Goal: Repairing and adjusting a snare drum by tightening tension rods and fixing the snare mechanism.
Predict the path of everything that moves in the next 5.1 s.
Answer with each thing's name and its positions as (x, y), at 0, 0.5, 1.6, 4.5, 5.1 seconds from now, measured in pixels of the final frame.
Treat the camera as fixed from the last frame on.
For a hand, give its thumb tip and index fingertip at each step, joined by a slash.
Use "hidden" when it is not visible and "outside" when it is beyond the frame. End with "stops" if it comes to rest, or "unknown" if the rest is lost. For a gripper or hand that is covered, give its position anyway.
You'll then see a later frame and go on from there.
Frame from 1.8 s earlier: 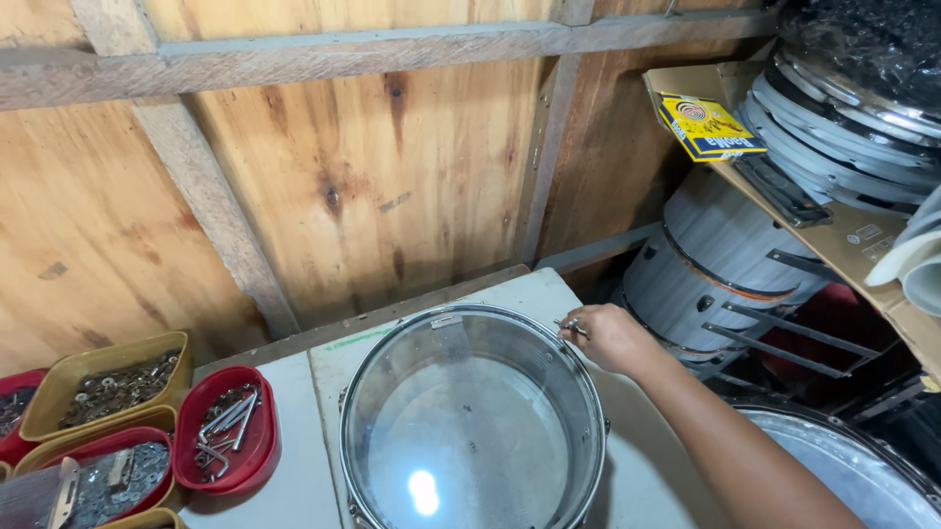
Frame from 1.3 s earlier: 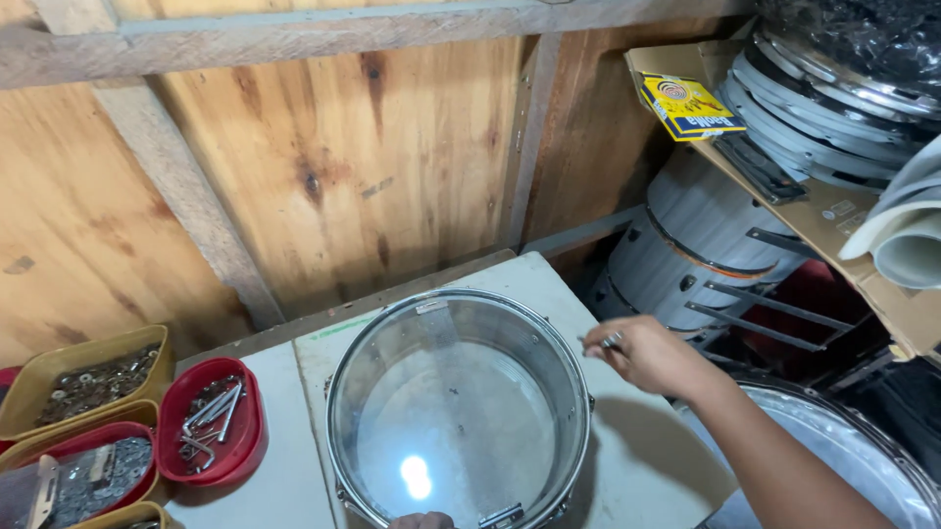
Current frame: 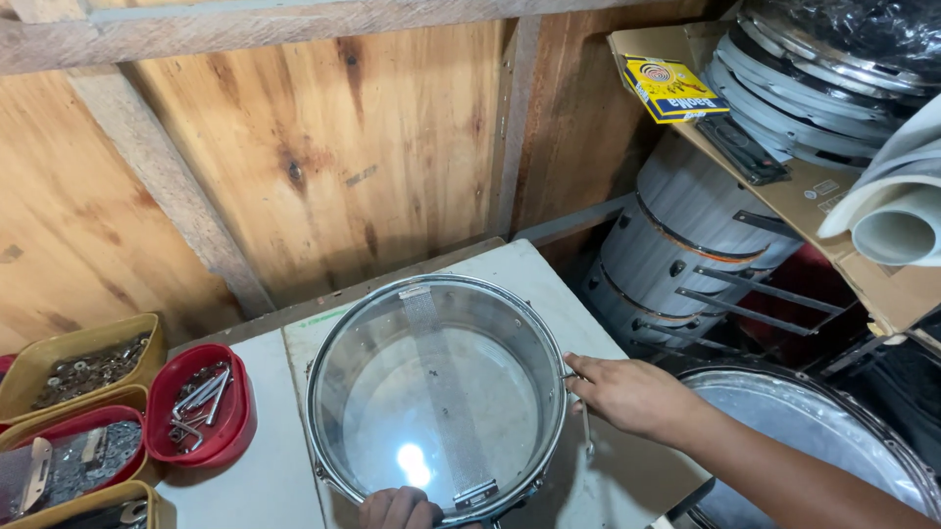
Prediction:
snare drum with clear head: (437, 401) (436, 399) hidden (423, 392) (415, 390)
slim steel wrench: (585, 422) (582, 405) (595, 401) (597, 371) (575, 426)
T-shaped metal drum key: (570, 375) (575, 373) (571, 367) (563, 358) (547, 424)
left hand: (477, 509)/(434, 519) (441, 500)/(431, 523) unknown
right hand: (573, 410)/(568, 383) (586, 475)/(595, 457) (607, 463)/(599, 432) (593, 382)/(615, 393) (546, 437)/(543, 420)

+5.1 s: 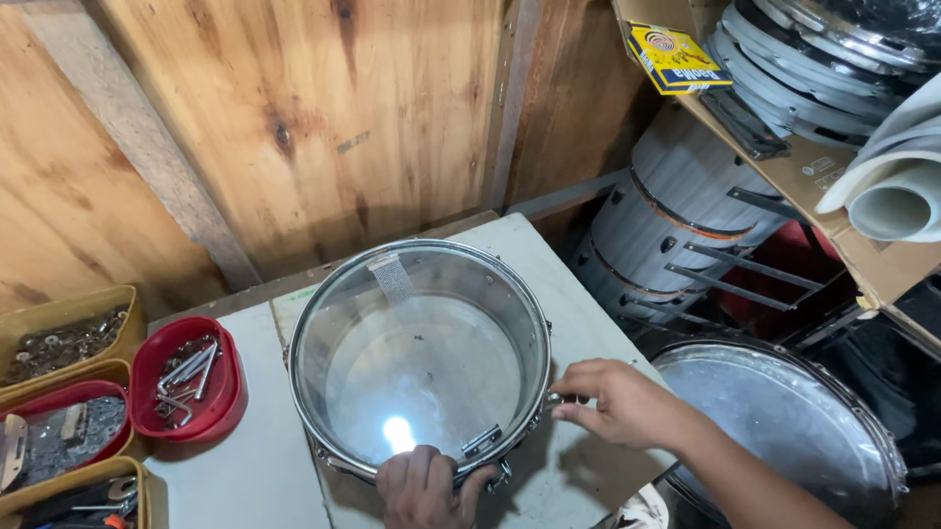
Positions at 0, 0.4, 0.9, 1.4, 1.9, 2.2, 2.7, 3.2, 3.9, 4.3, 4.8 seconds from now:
slim steel wrench: (582, 398) (580, 382) (543, 358) (528, 347) (556, 343) (588, 399) (579, 369) (571, 341) (543, 410) (523, 338) (576, 346)
T-shaped metal drum key: (554, 397) (545, 410) (545, 403) (546, 397) (546, 391) (551, 376) (554, 376) (557, 375) (559, 375) (547, 369) (550, 369)
left hand: (494, 463)/(449, 480) (495, 465)/(450, 480) (480, 484)/(455, 472) (381, 481)/(349, 444) (388, 470)/(332, 462) (410, 468)/(363, 464) (435, 482)/(378, 469) (437, 474)/(379, 468) (439, 476)/(380, 469) (440, 471)/(380, 467) (439, 468)/(383, 463)
right hand: (554, 409)/(550, 393) (545, 423)/(537, 409) (548, 424)/(535, 412) (544, 432)/(524, 410) (577, 389)/(550, 334) (640, 449)/(597, 425) (473, 406)/(480, 392) (585, 303)/(586, 307) (534, 452)/(529, 442) (482, 309)/(474, 301) (595, 320)/(610, 334)

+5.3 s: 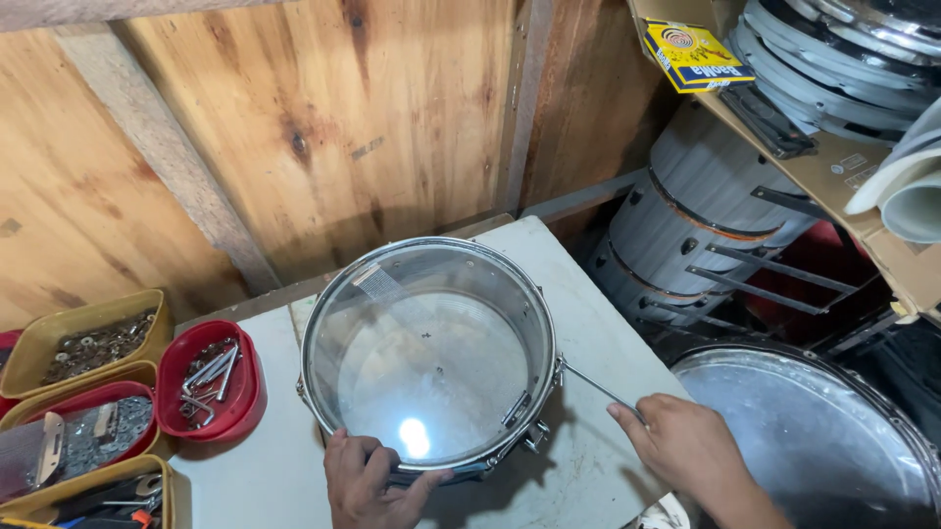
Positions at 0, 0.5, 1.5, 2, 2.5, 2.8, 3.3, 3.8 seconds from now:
slim steel wrench: (600, 389) (566, 359) (595, 341) (434, 462) outside outside outside outside
T-shaped metal drum key: (560, 367) (556, 363) (585, 360) hidden hidden hidden hidden hidden
right hand: (615, 408)/(655, 436) (550, 362)/(569, 350) (576, 349)/(582, 361) unknown

